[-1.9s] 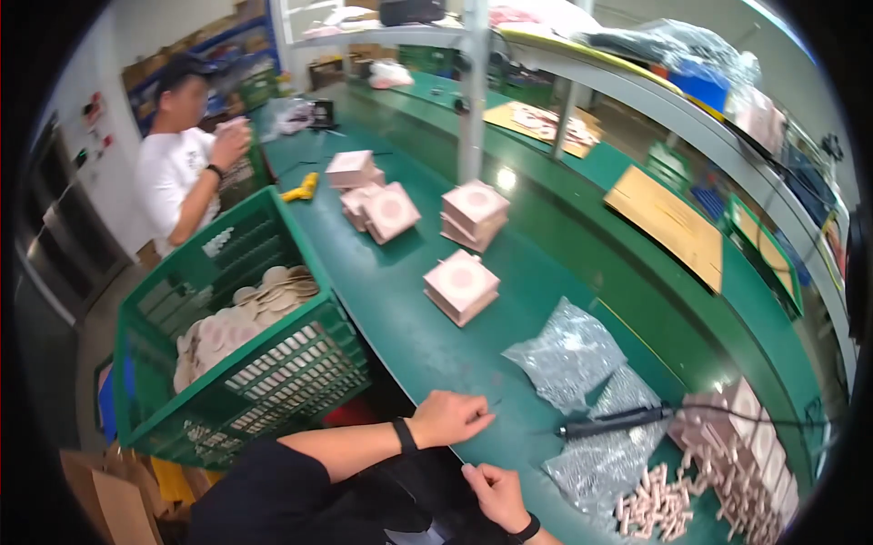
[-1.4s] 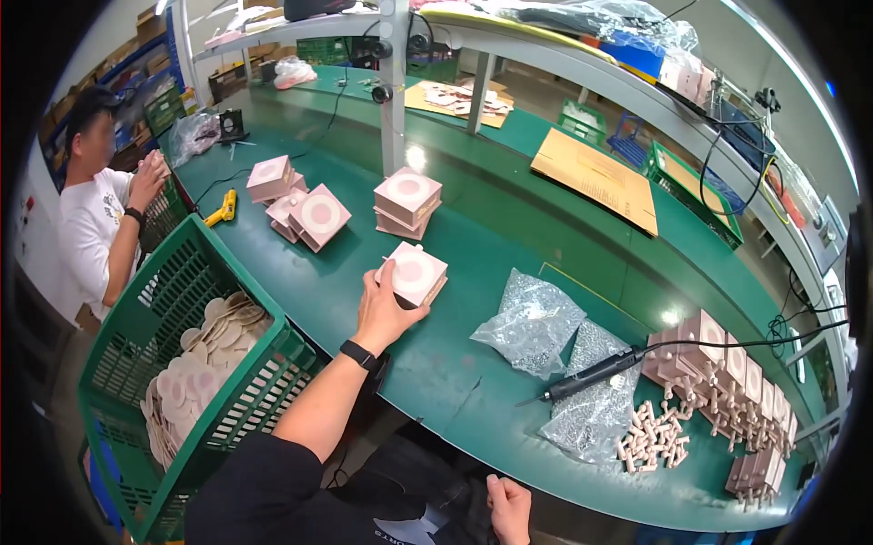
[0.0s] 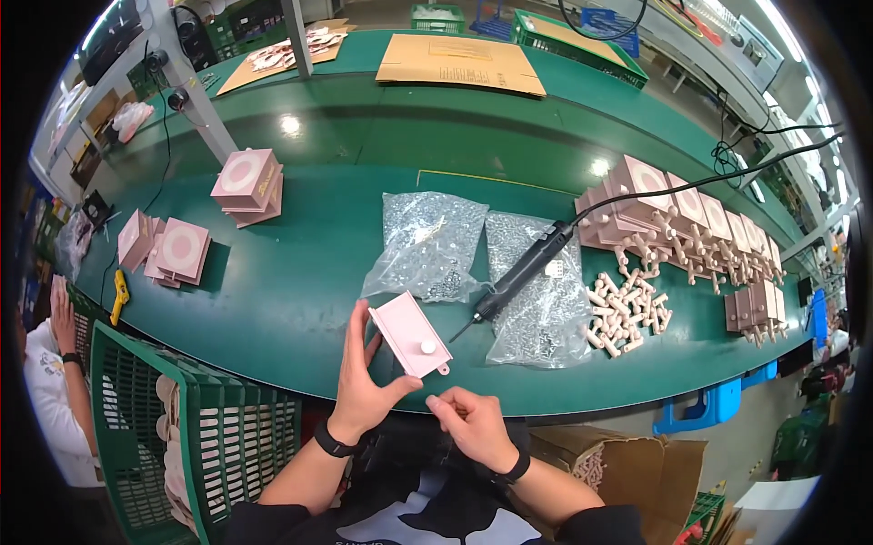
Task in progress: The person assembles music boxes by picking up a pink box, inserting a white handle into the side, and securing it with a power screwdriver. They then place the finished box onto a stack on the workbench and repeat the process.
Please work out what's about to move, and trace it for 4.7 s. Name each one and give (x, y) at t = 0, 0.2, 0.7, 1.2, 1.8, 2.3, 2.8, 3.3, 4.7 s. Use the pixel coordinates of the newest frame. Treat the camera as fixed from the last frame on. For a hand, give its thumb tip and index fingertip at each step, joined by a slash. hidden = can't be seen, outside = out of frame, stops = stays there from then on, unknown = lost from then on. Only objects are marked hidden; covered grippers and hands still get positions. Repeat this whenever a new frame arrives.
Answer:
pink music box with white ring disc: (411, 337) (426, 342) stops
pale crank handle: hidden hidden (594, 339) (593, 349) (469, 421) (461, 414) (456, 410) (451, 402) (421, 418)
left hand: (418, 379)/(361, 307) (439, 393)/(384, 301) (434, 384)/(401, 297) (412, 432)/(403, 392) (447, 423)/(461, 411) (454, 432)/(464, 420) (447, 407)/(450, 388) (433, 418)/(428, 408) (437, 297)/(435, 293)
right hand: (434, 403)/(437, 410) (458, 393)/(462, 387) (597, 348)/(602, 337) (585, 366)/(592, 357) (481, 426)/(486, 411) (474, 422)/(473, 405) (468, 411)/(467, 402) (465, 401)/(463, 395) (535, 357)/(539, 344)

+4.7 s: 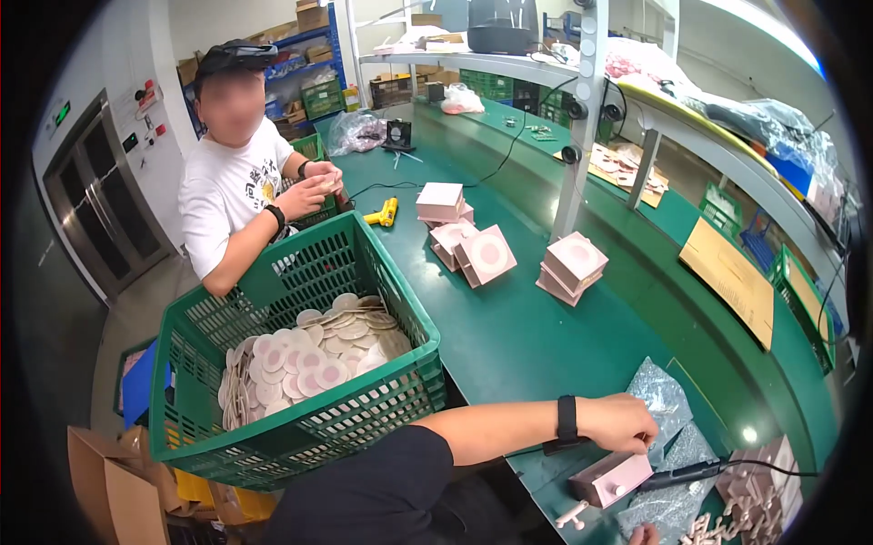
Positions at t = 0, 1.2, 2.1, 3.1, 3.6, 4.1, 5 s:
pink music box with exposed metal hub: hidden hidden hidden hidden hidden (452, 486) (437, 513)
left hand: (641, 447)/(640, 444) (540, 411)/(540, 400) (539, 394)/(539, 387) (304, 226)/(309, 260) (591, 266)/(600, 278) (433, 461)/(437, 482) (457, 486)/(426, 489)
right hand: (640, 530)/(646, 525) (538, 504)/(550, 500) (494, 455)/(507, 445) (496, 516)/(505, 500) (465, 497)/(484, 483) (507, 479)/(482, 469) (468, 511)/(452, 500)

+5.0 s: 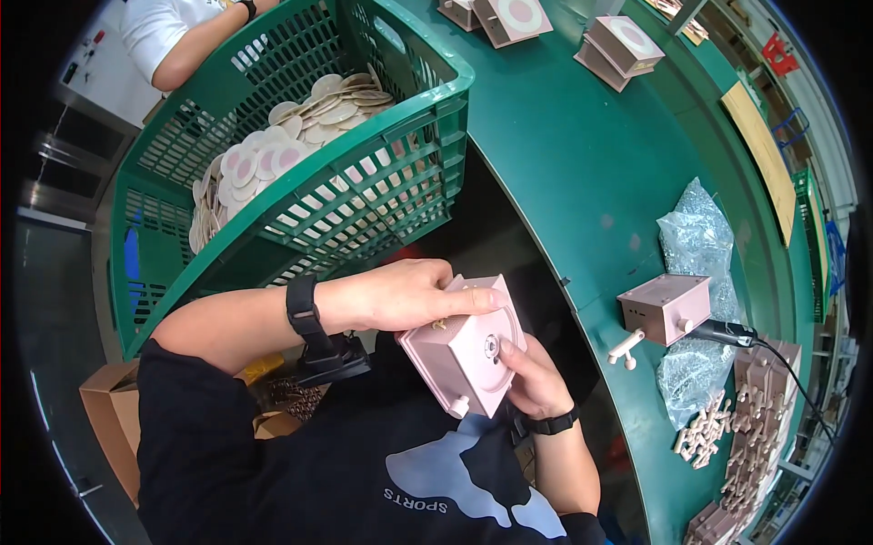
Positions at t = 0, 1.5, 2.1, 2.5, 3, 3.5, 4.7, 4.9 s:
pink music box with exposed metal hub: (467, 346) (522, 312) (547, 322) (549, 321) (546, 322) (547, 319) (549, 338) (552, 334)
left hand: (497, 304)/(445, 309) (511, 331)/(523, 280) (549, 316)/(545, 310) (553, 308)/(546, 312) (552, 307)/(543, 313) (543, 320)/(545, 305) (508, 376)/(571, 321) (517, 361)/(560, 307)
right hand: (505, 340)/(477, 323) (507, 365)/(532, 332) (541, 353)/(540, 351) (536, 355)/(538, 352) (529, 357)/(532, 352) (529, 355)/(535, 346) (491, 407)/(539, 361) (506, 399)/(543, 359)

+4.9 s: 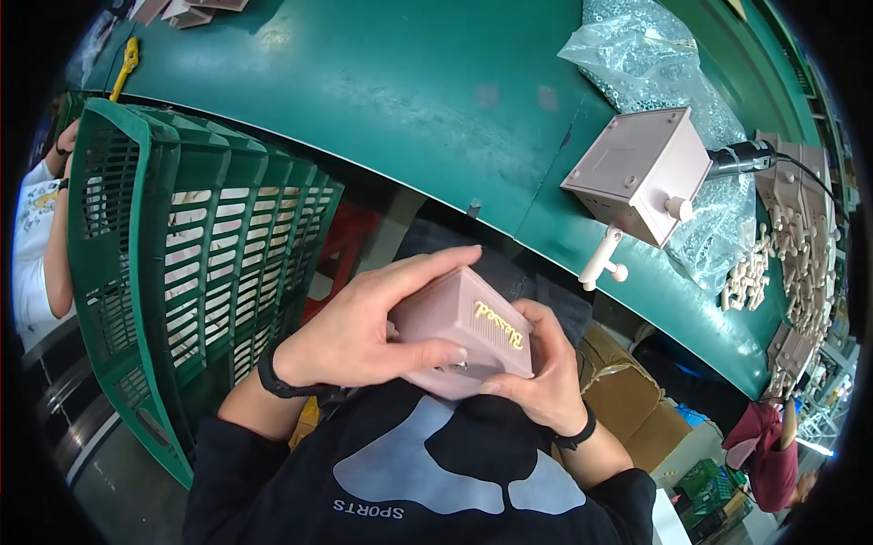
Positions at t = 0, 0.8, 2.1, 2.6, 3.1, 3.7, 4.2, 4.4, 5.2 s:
pink music box with exposed metal hub: (461, 334) (426, 204) (114, 105) (103, 95) (96, 77) hidden hidden hidden hidden
left hand: (453, 363)/(476, 259) (369, 215)/(343, 136) (80, 134)/(86, 124) (80, 141)/(90, 128) unknown
right hand: (477, 387)/(506, 306) (532, 298)/(497, 239) (490, 282)/(479, 261) (480, 287)/(470, 269) (498, 300)/(486, 286) (549, 313)/(542, 305) (585, 345)/(583, 352) (566, 338)/(564, 344) (515, 243)/(519, 246)

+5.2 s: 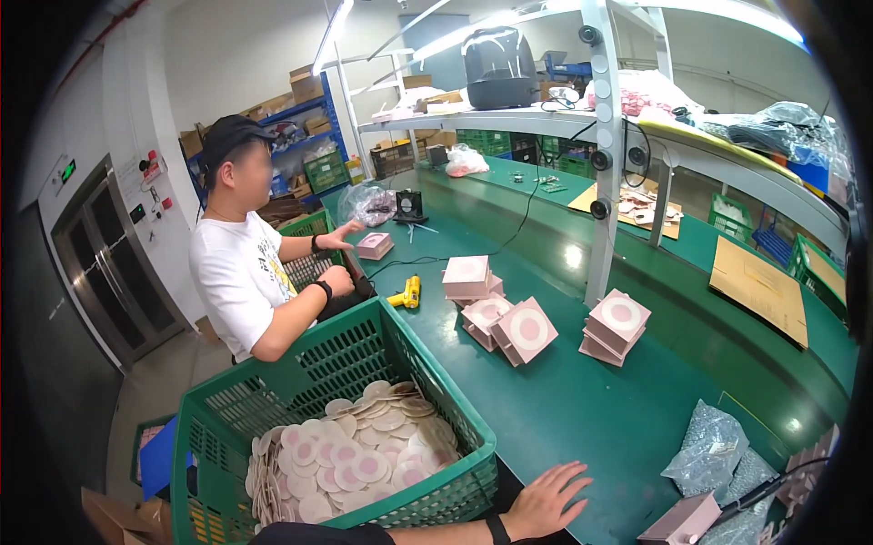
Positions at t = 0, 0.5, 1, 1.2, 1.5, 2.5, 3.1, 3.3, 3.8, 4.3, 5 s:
left hand: (585, 498)/(588, 477) (586, 500)/(590, 479) (581, 501)/(586, 479) (584, 501)/(589, 480) (577, 505)/(581, 484) outside/(639, 518) outside outside (661, 511)/(665, 506) (699, 476)/(699, 471) (695, 417)/(679, 411)

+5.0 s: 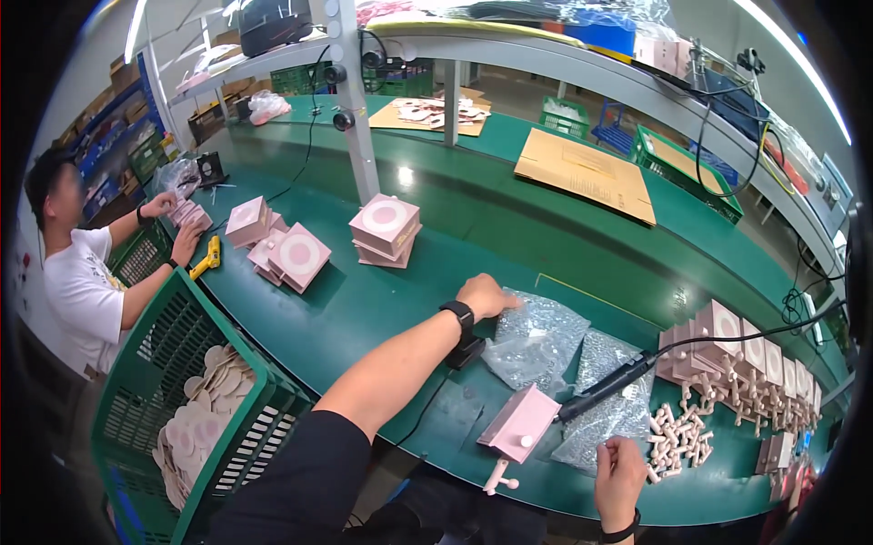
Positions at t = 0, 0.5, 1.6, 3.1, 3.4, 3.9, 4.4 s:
pale crank handle: (498, 476) (498, 476) (498, 476) (495, 476) (497, 473) (483, 470) (480, 466)
clear plastic bag of metal nuts: (535, 339) (496, 323) (476, 312) stops
left hand: (515, 303)/(495, 300) (478, 280)/(467, 278) (482, 346)/(477, 342) (491, 462)/(501, 464) (489, 459)/(501, 461) (480, 457)/(490, 461) (468, 451)/(480, 449)
right hand: (604, 448)/(610, 448) (623, 468)/(629, 468) (618, 461)/(622, 455) (508, 473)/(516, 469) (508, 470)/(514, 468) (499, 469)/(504, 466) (491, 456)/(492, 459)

